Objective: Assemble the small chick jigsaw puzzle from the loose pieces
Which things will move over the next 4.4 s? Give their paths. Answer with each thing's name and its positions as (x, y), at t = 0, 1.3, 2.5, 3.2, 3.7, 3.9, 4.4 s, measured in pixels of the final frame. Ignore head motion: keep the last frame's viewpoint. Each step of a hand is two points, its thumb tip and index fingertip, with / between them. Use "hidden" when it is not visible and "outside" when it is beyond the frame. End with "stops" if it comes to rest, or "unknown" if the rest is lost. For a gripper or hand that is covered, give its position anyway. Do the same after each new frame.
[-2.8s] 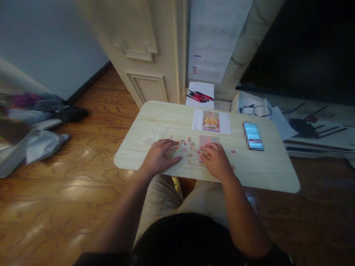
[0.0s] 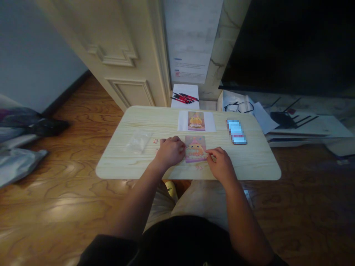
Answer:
left hand: (184, 150)/(184, 149) (189, 159)/(189, 152) (183, 168)/(187, 164) (187, 173)/(191, 163) (186, 173)/(190, 166) (186, 174)/(191, 166) (188, 177)/(193, 159)
right hand: (209, 156)/(205, 152) (201, 158)/(196, 151) (214, 159)/(208, 155) (205, 167)/(202, 161) (205, 167)/(202, 163) (206, 167)/(202, 163) (201, 168)/(199, 155)

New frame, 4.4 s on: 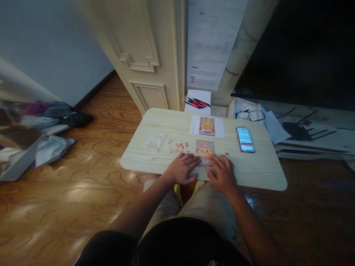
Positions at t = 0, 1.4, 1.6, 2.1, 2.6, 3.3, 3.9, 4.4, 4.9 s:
left hand: (197, 176)/(202, 161) (185, 154)/(189, 151) (186, 152)/(185, 152) (183, 152)/(185, 151) (184, 154)/(186, 152) (186, 154)/(184, 155) (197, 152)/(199, 153) stops
right hand: (209, 170)/(208, 158) (209, 170)/(209, 156) (209, 170)/(209, 156) (209, 169)/(210, 156) (208, 170)/(210, 156) (199, 163)/(198, 152) (204, 160)/(203, 150) (202, 161)/(199, 154) (201, 160)/(198, 153)

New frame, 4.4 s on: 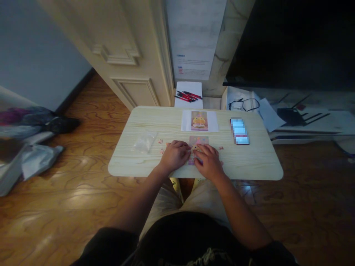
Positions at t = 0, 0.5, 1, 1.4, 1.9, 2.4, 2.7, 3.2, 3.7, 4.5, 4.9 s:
left hand: (189, 153)/(191, 149) (189, 151)/(190, 151) (188, 150)/(189, 149) (188, 151)/(189, 150) (188, 154)/(191, 151) (193, 158)/(194, 148) (194, 163)/(194, 151) (193, 163)/(194, 157) (185, 169)/(187, 165) (190, 180)/(193, 170) (182, 157)/(184, 151)
right hand: (196, 159)/(192, 152) (194, 158)/(191, 151) (194, 158)/(191, 150) (193, 159)/(191, 150) (193, 160)/(191, 150) (233, 135)/(237, 129) (235, 134)/(240, 127) (221, 147)/(219, 142) (205, 167)/(204, 166) (201, 166)/(199, 166) (205, 164)/(202, 163)

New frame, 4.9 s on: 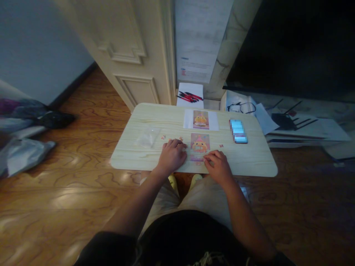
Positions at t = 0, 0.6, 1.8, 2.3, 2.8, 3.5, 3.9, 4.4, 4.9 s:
left hand: (184, 153)/(186, 147) (185, 148)/(184, 149) (189, 154)/(194, 152) (189, 157)/(195, 153) (191, 159)/(196, 153) (189, 162)/(196, 153) (189, 162)/(196, 152) (190, 162)/(196, 150) (192, 160)/(195, 150)
right hand: (206, 160)/(203, 158) (205, 157)/(200, 151) (206, 159)/(202, 153) (205, 160)/(200, 154) (206, 159)/(201, 151) (204, 159)/(201, 151) (205, 159)/(201, 151) (205, 159)/(201, 150) (219, 152)/(214, 146)

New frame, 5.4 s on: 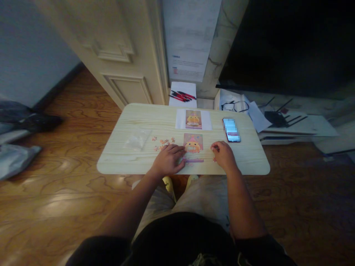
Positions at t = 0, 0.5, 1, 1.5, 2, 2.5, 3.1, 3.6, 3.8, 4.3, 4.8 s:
small pink puzzle piece: (214, 149) (204, 150) (210, 149) (209, 149) (209, 149) (209, 149) (209, 149) (209, 149) (209, 149) hidden hidden
small pink-orange puzzle piece: (215, 159) (214, 159) (214, 159) (214, 159) (210, 152) (203, 150) (201, 150) hidden hidden hidden hidden
small yellow-pink puzzle piece: (173, 139) (173, 139) (173, 139) (173, 139) (173, 139) (173, 139) (173, 139) (173, 139) (172, 141) (192, 143) (202, 148)
left hand: (185, 162)/(189, 153) (185, 162)/(189, 154) (184, 162)/(188, 154) (185, 160)/(188, 151) (187, 165)/(190, 152) (188, 165)/(189, 154) (188, 165)/(189, 154) (171, 161)/(173, 156) (164, 163)/(167, 160) (169, 165)/(172, 162) (189, 164)/(190, 153)
right hand: (214, 148)/(211, 148) (205, 150)/(202, 150) (211, 148)/(207, 146) (216, 159)/(216, 157) (209, 152)/(209, 151) (203, 151)/(202, 151) (202, 150)/(201, 150) (179, 143)/(176, 141) (174, 139)/(174, 138) (192, 143)/(188, 141) (207, 148)/(203, 146)

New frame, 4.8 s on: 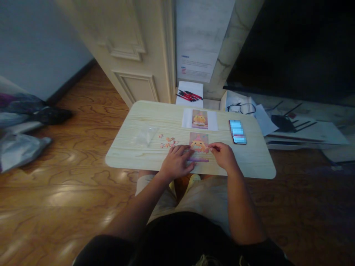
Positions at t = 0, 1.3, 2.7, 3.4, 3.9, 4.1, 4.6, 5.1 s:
small yellow-pink puzzle piece: (208, 148) (214, 152) (198, 147) (202, 144) (194, 146) stops
left hand: (194, 163)/(195, 152) (194, 165)/(195, 153) (197, 149)/(196, 149) (190, 155)/(192, 151) stops
right hand: (212, 148)/(208, 146) (217, 152)/(215, 151) (202, 147)/(200, 145) (205, 145)/(202, 142) (197, 144)/(193, 146) stops

